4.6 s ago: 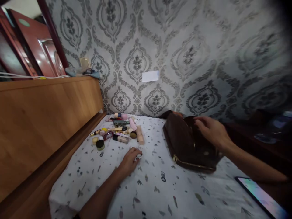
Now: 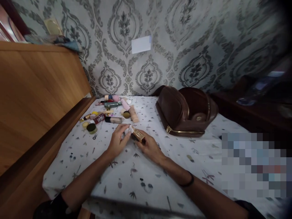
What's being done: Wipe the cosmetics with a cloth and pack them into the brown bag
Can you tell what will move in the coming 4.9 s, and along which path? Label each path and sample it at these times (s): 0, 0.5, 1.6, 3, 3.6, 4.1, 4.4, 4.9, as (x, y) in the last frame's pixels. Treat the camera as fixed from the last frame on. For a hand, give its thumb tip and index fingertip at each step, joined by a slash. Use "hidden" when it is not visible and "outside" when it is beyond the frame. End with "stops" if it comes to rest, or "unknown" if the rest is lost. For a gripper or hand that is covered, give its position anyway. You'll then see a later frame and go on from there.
square gold compact with black round centre: (138, 136) (140, 137) (139, 134) (141, 140) (139, 133) (143, 133) (142, 130) (143, 129)
small white cloth: (129, 130) (134, 133) (130, 134) (143, 139) (140, 145) (133, 133) (127, 133) (137, 144)
left hand: (130, 132)/(132, 126) (132, 136)/(139, 130) (128, 136)/(133, 136) (139, 142)/(149, 133) (137, 148)/(147, 149) (131, 139)/(138, 138) (128, 133)/(127, 128) (140, 145)/(140, 142)
right hand: (136, 141)/(132, 129) (136, 141)/(132, 130) (137, 135)/(137, 130) (145, 125)/(135, 128) (149, 122)/(137, 125) (146, 128)/(143, 126) (145, 127)/(143, 123) (146, 126)/(145, 121)

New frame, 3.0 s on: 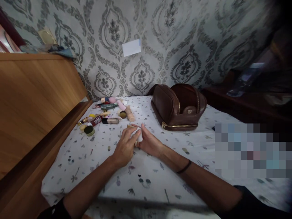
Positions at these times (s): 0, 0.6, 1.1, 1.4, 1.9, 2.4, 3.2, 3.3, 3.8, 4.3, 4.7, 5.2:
square gold compact with black round centre: (137, 137) (134, 131) (138, 131) (138, 128) (138, 126) (132, 144) (133, 142) (133, 142) (133, 142) (133, 142) (132, 139) (133, 139)
small white cloth: (138, 135) (136, 142) (128, 131) (123, 131) (133, 141) (117, 128) (122, 137) (119, 133) (121, 134) (121, 136) (121, 138) (122, 143)
left hand: (134, 139)/(143, 129) (133, 145)/(142, 145) (126, 136)/(133, 135) (125, 132)/(123, 127) (136, 142)/(136, 139) (120, 128)/(119, 124) (124, 132)/(117, 136) (120, 134)/(118, 135) (120, 136)/(123, 128) (120, 136)/(126, 132) (120, 137)/(128, 133) (119, 143)/(128, 141)
right hand: (139, 122)/(130, 126) (143, 119)/(132, 123) (141, 125)/(138, 124) (140, 124)/(138, 121) (140, 123)/(139, 118) (131, 137)/(131, 133) (134, 138)/(133, 133) (133, 138)/(133, 133) (135, 151)/(130, 133) (133, 151)/(131, 136) (131, 148)/(133, 134) (131, 148)/(133, 134)

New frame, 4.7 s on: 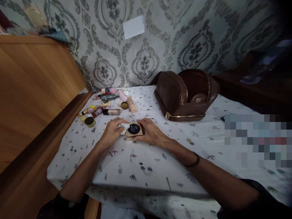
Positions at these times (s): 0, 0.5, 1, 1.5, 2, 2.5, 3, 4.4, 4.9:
small white cloth: (123, 128) (123, 133) (122, 134) (122, 125) (136, 120) (141, 130) (130, 136) (128, 127) (131, 127)
left hand: (121, 128)/(129, 124) (121, 134)/(130, 132) (121, 134)/(129, 132) (123, 125)/(127, 122) (133, 121)/(142, 119) (136, 131)/(149, 133) (123, 136)/(135, 142) (123, 128)/(134, 128) (126, 128)/(137, 127)
right hand: (133, 139)/(134, 125) (133, 139)/(135, 124) (134, 139)/(134, 124) (137, 138)/(137, 112) (137, 138)/(139, 109) (137, 140)/(139, 109) (137, 140)/(136, 114) (137, 140)/(136, 113) (137, 141)/(132, 122)

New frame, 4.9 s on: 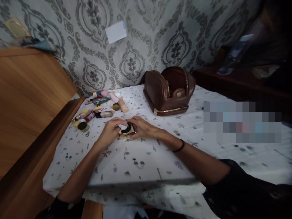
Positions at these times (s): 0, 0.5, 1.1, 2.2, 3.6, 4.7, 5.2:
square gold compact with black round centre: (127, 130) (127, 129) (125, 125) (124, 123) (125, 125) (125, 126) (122, 129)
small white cloth: (123, 127) (115, 126) (111, 124) (112, 121) (115, 121) (114, 124) (115, 124)
left hand: (118, 128)/(128, 126) (114, 126)/(118, 121) (113, 124)/(115, 118) (113, 122)/(115, 116) (111, 123)/(118, 116) (114, 125)/(117, 121) (113, 125)/(118, 120)
right hand: (130, 140)/(124, 122) (129, 137)/(124, 123) (126, 132)/(124, 119) (123, 124)/(121, 125) (126, 129)/(129, 130) (125, 135)/(125, 121) (126, 139)/(124, 121)

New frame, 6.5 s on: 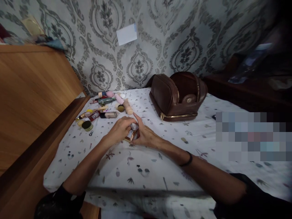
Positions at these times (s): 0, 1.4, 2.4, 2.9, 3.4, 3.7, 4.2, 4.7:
square gold compact with black round centre: (131, 133) (129, 134) (127, 132) (128, 132) (128, 133) (131, 133) (133, 133) (127, 125)
small white cloth: (134, 126) (128, 129) (114, 134) (128, 141) (120, 133) (130, 136) (134, 130) (116, 122)
left hand: (128, 127)/(139, 126) (118, 134)/(129, 132) (114, 135)/(118, 133) (121, 141)/(132, 141) (115, 135)/(123, 131) (123, 136)/(133, 134) (128, 130)/(139, 128) (117, 122)/(118, 116)
right hand: (130, 142)/(133, 113) (130, 143)/(130, 114) (130, 144)/(130, 115) (130, 143)/(129, 115) (130, 143)/(130, 115) (130, 144)/(129, 115) (130, 143)/(131, 114) (130, 128)/(133, 116)

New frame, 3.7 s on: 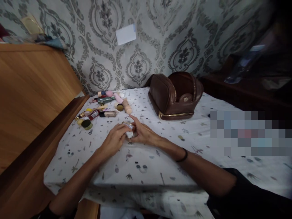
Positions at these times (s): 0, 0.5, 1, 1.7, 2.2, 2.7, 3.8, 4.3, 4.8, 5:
square gold compact with black round centre: (130, 131) (132, 131) (126, 123) (132, 114) (133, 119) (154, 95) hidden hidden hidden hidden
small white cloth: (129, 134) (133, 128) (115, 120) (136, 124) (129, 124) (122, 124) hidden hidden (126, 130) (126, 130)
left hand: (122, 134)/(132, 132) (127, 128)/(138, 126) (116, 120)/(117, 114) (129, 126)/(138, 122) (125, 126)/(131, 122) (121, 124)/(124, 121) unknown
right hand: (129, 141)/(128, 114) (129, 140)/(130, 113) (129, 126)/(132, 114) (139, 114)/(135, 116) (137, 115)/(134, 122) (158, 92)/(161, 102) (171, 88)/(173, 85) (174, 91)/(176, 87) stops

